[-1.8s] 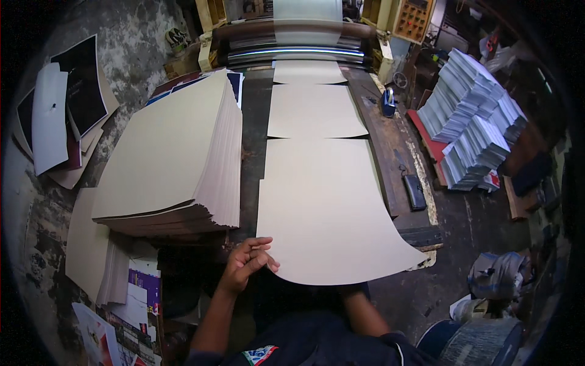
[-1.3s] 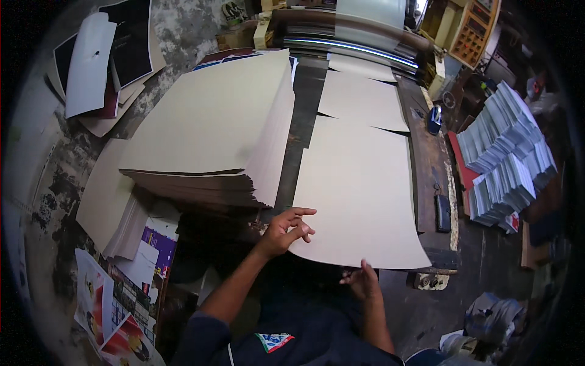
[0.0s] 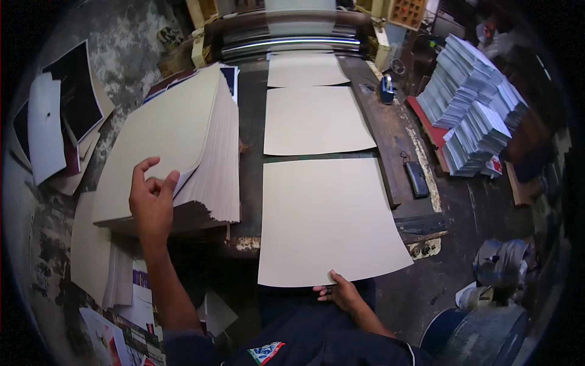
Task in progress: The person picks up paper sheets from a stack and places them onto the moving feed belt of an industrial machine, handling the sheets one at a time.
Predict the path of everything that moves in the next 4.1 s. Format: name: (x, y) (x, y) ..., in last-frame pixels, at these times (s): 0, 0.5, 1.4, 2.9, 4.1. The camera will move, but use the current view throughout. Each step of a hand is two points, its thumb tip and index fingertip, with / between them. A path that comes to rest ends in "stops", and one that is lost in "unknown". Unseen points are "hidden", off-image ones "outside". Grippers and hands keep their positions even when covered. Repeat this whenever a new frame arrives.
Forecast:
cream paper sheet: (327, 220) (317, 192) (329, 55) stops
cream paper sheet: (163, 146) (157, 151) (256, 107) (328, 201) (332, 124)
cream paper sheet: hidden hidden hidden (154, 124) (301, 217)
left hand: (177, 174)/(162, 163) (162, 200)/(162, 192) (220, 238)/(220, 209) (161, 184)/(162, 186) (231, 247)/(225, 232)
right hand: (333, 270)/(321, 276) (328, 233)/(311, 238) (329, 215)/(312, 202) (327, 239)/(311, 243) (327, 254)/(317, 256)

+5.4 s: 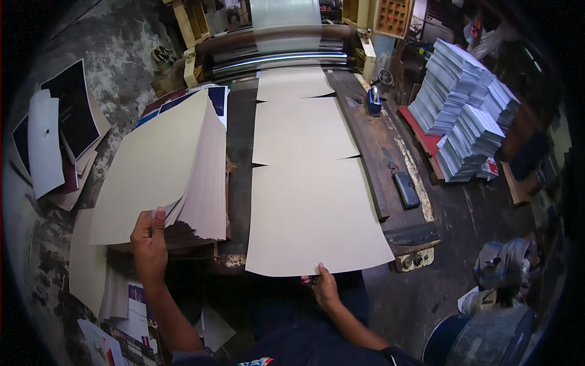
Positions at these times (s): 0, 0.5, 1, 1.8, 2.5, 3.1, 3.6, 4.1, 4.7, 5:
cream paper sheet: (315, 215) (294, 78) stops
cream paper sheet: (154, 169) (219, 152) (310, 231) (310, 226) (305, 231) (311, 198) (298, 87) stops
left hand: (161, 210)/(161, 217) (187, 254)/(194, 245) (240, 266)/(231, 256) (242, 263)/(240, 254) (230, 271)/(229, 263) (246, 215)/(230, 225) (344, 137)/(335, 133) (378, 100)/(377, 98) stops
right hand: (321, 264)/(310, 267) (337, 254)/(326, 243) (318, 269)/(310, 274) (398, 308)/(397, 310) (472, 263)/(470, 265) (457, 232)/(455, 234) (464, 204)/(463, 209) (379, 103)/(377, 105) (381, 105)/(380, 105) (376, 100)/(376, 102)

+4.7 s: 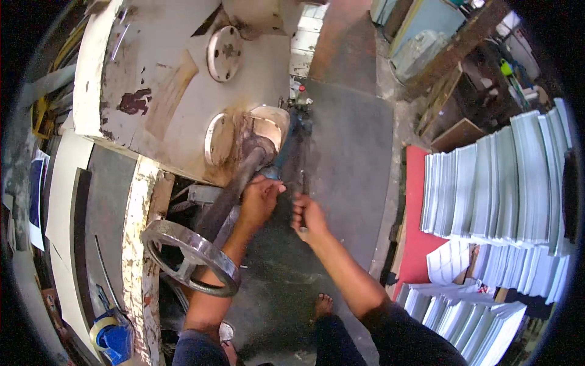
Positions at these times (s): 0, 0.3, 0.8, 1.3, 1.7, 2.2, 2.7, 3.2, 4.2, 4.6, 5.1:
metal lever with black grip: (303, 212) (283, 203) hidden hidden hidden hidden hidden hidden hidden hidden hidden
left hand: (277, 186)/(278, 185) (271, 206)/(271, 190) outside outside unknown
right hand: (294, 199)/(294, 196) (286, 181)/(279, 188) outside outside outside outside unknown

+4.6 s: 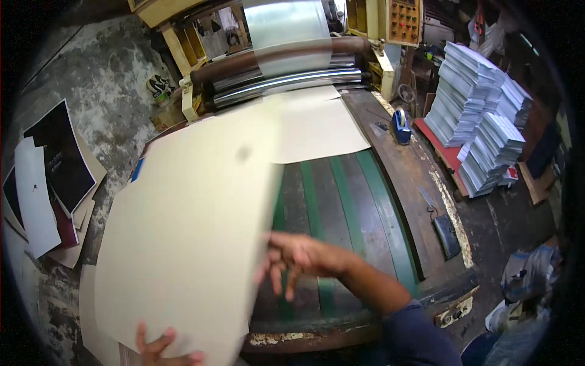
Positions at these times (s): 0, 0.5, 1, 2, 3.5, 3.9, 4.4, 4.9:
cream paper sheet: (192, 229) (298, 212) (324, 178) (277, 258) stops
cream paper sheet: hidden (145, 264) (140, 268) (312, 266) outside stops
cream paper sheet: hidden hidden hidden (131, 279) (346, 359) (343, 346) (328, 250) (328, 250)
cream paper sheet: hidden hidden hidden hidden (128, 296) (133, 285) (157, 291) outside
left hand: outside/(193, 358) outside/(179, 341) (170, 351)/(173, 334) outside/(175, 337) (187, 357)/(177, 336) (158, 334)/(165, 326) outside outside/(175, 354)
right hand: (295, 243)/(258, 246) (319, 265)/(315, 271) (324, 206)/(315, 214) (327, 304)/(320, 306) (343, 349)/(334, 348) (346, 328)/(332, 331) (362, 318)/(345, 308) (364, 340)/(357, 343)

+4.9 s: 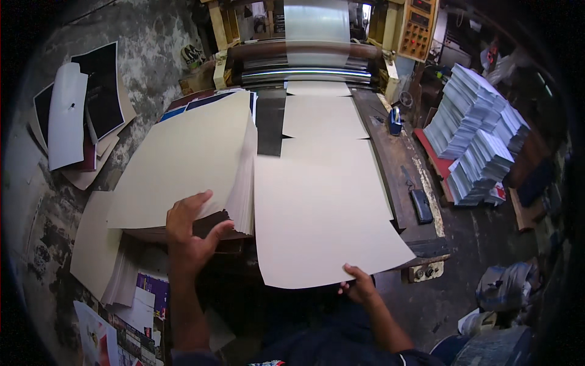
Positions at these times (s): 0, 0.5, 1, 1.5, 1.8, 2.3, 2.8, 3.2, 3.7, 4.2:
cream paper sheet: (324, 224) (334, 252) (339, 238) (337, 216) (335, 158) stops
cream paper sheet: (187, 160) (196, 162) (195, 161) (199, 163) (192, 163) (296, 190) (337, 240) (347, 258) (338, 234) (327, 179)
left hand: (228, 223)/(211, 199) (207, 196)/(191, 182) (209, 211)/(198, 201) (200, 208)/(199, 211) (166, 201)/(177, 201) (272, 293)/(258, 281) (288, 312)/(279, 305) (283, 324)/(283, 315) (293, 327)/(292, 325) (233, 240)/(218, 178)
right hand: (347, 264)/(340, 270) (338, 303)/(331, 306) (346, 285)/(335, 290) (352, 263)/(339, 266) (363, 262)/(367, 258) (375, 255)/(355, 239) (341, 285)/(334, 289) (339, 302)/(328, 305) (343, 281)/(330, 285) (339, 284)/(333, 280)

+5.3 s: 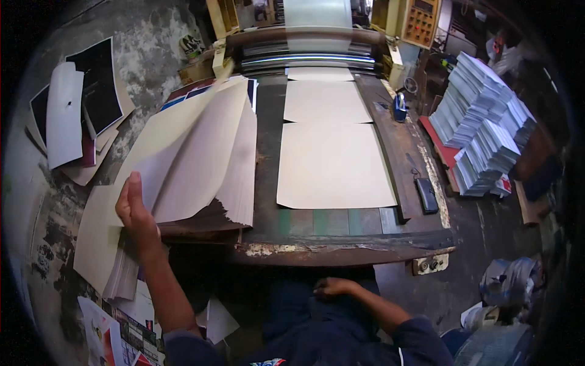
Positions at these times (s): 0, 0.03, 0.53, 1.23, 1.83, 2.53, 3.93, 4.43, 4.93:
cream paper sheet: (169, 142) (167, 138) (305, 178) (341, 228) (340, 186) hidden (319, 120) stops
cream paper sheet: hidden hidden (162, 157) (190, 145) (173, 149) (320, 193) (339, 206) (333, 191) (333, 191)
left hand: (153, 173)/(166, 176) (151, 176)/(165, 180) (269, 275)/(273, 256) (198, 198)/(202, 189) (168, 183)/(179, 190) (250, 251)/(238, 219) (190, 185)/(191, 204) (201, 189)/(197, 199) (157, 193)/(173, 195)
right hand: (326, 291)/(326, 286) (318, 292)/(316, 288) (366, 229)/(348, 229) (340, 280)/(329, 286) (344, 234)/(335, 234) (359, 243)/(350, 239) (356, 255)/(345, 256) (398, 250)/(385, 231) (399, 299)/(359, 292)

